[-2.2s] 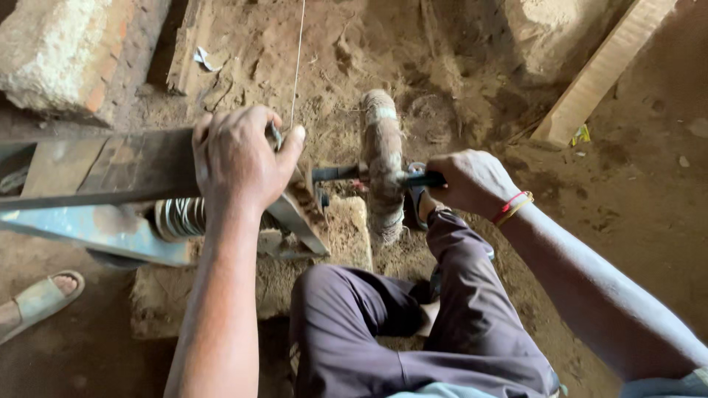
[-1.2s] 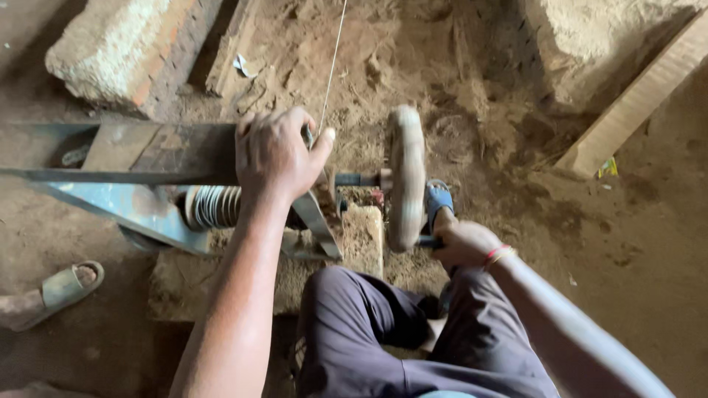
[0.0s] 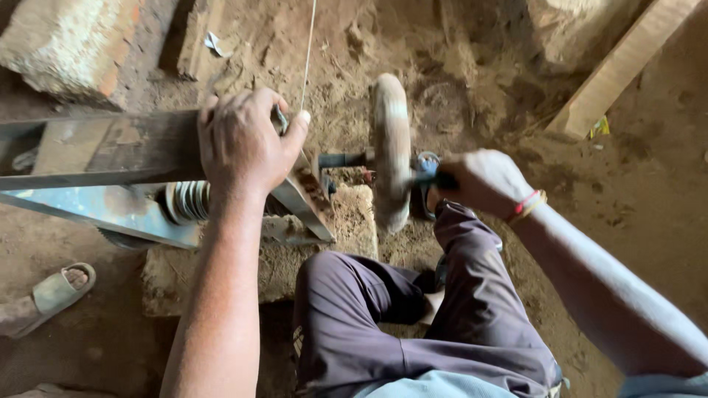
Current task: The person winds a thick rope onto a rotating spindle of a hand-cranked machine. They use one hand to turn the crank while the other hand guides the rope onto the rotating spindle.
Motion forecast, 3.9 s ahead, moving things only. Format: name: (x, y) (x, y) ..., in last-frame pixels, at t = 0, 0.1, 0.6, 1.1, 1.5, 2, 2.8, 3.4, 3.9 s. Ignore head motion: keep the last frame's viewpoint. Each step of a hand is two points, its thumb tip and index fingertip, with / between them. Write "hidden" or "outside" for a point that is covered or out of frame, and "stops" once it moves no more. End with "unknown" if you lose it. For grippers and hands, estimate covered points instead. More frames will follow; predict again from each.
cloth-wrapped crank wheel with handle: (392, 155) (390, 152) (389, 175) (391, 152) (398, 159) (393, 155) (391, 173) (390, 148) (391, 165)
left hand: (302, 116)/(280, 116) (302, 113)/(280, 118) (303, 115)/(278, 112) (303, 111)/(281, 112) (311, 116)/(281, 121) (303, 106)/(281, 109) (299, 117)/(276, 115) (301, 102)/(276, 105) (299, 107)/(273, 103)
right hand: (441, 190)/(450, 182) (436, 149)/(446, 141) (406, 142)/(410, 129) (436, 218)/(446, 209) (415, 90)/(421, 88) (410, 223)/(421, 212) (401, 131)/(418, 124) (427, 175)/(440, 165) (409, 111)/(419, 107)

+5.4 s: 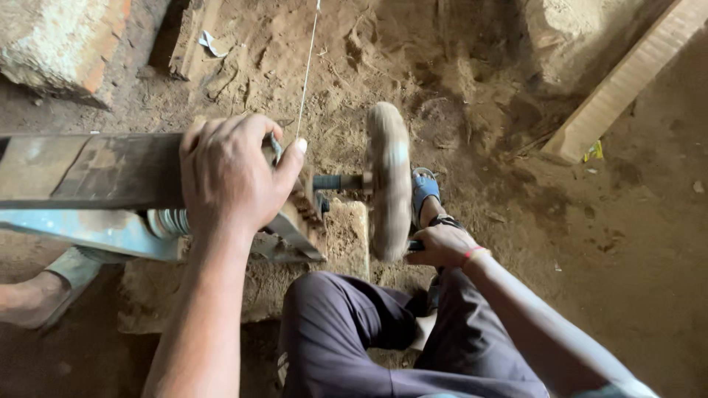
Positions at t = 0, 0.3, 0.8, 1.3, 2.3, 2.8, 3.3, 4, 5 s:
left hand: (301, 143)/(276, 143) (304, 139)/(278, 137) (301, 146)/(275, 140) (302, 138)/(277, 136) (296, 142)/(274, 143) (304, 131)/(279, 127) (297, 145)/(272, 135) (297, 128)/(278, 131) (314, 138)/(284, 136)
right hand: (410, 255)/(420, 246) (442, 193)/(454, 186) (410, 140)/(418, 127) (416, 258)/(420, 249) (403, 196)/(410, 187) (434, 214)/(442, 201) (417, 124)/(440, 123) (404, 234)/(411, 227) (415, 133)/(426, 120)

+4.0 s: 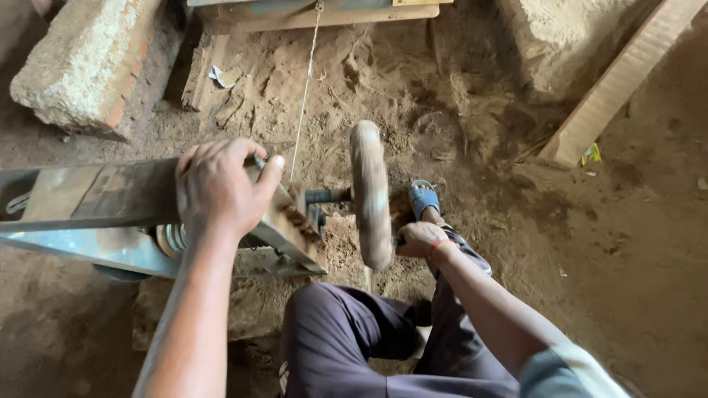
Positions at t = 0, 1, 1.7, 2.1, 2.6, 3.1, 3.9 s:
cloth-wrapped crank wheel with handle: (371, 196) (388, 208) (381, 189) (381, 197) (383, 190) (380, 190) (381, 199)
left hand: (277, 159)/(262, 163) (293, 168)/(267, 167) (291, 159)/(268, 158) (288, 163)/(262, 157) (286, 154)/(264, 155) (291, 156)/(268, 154) (284, 155)/(262, 154)
right hand: (397, 250)/(404, 243) (402, 154)/(411, 141) (424, 213)/(435, 202) (401, 136)/(414, 127) (410, 262)/(417, 251) (422, 205)/(442, 191) (405, 192)/(402, 188)

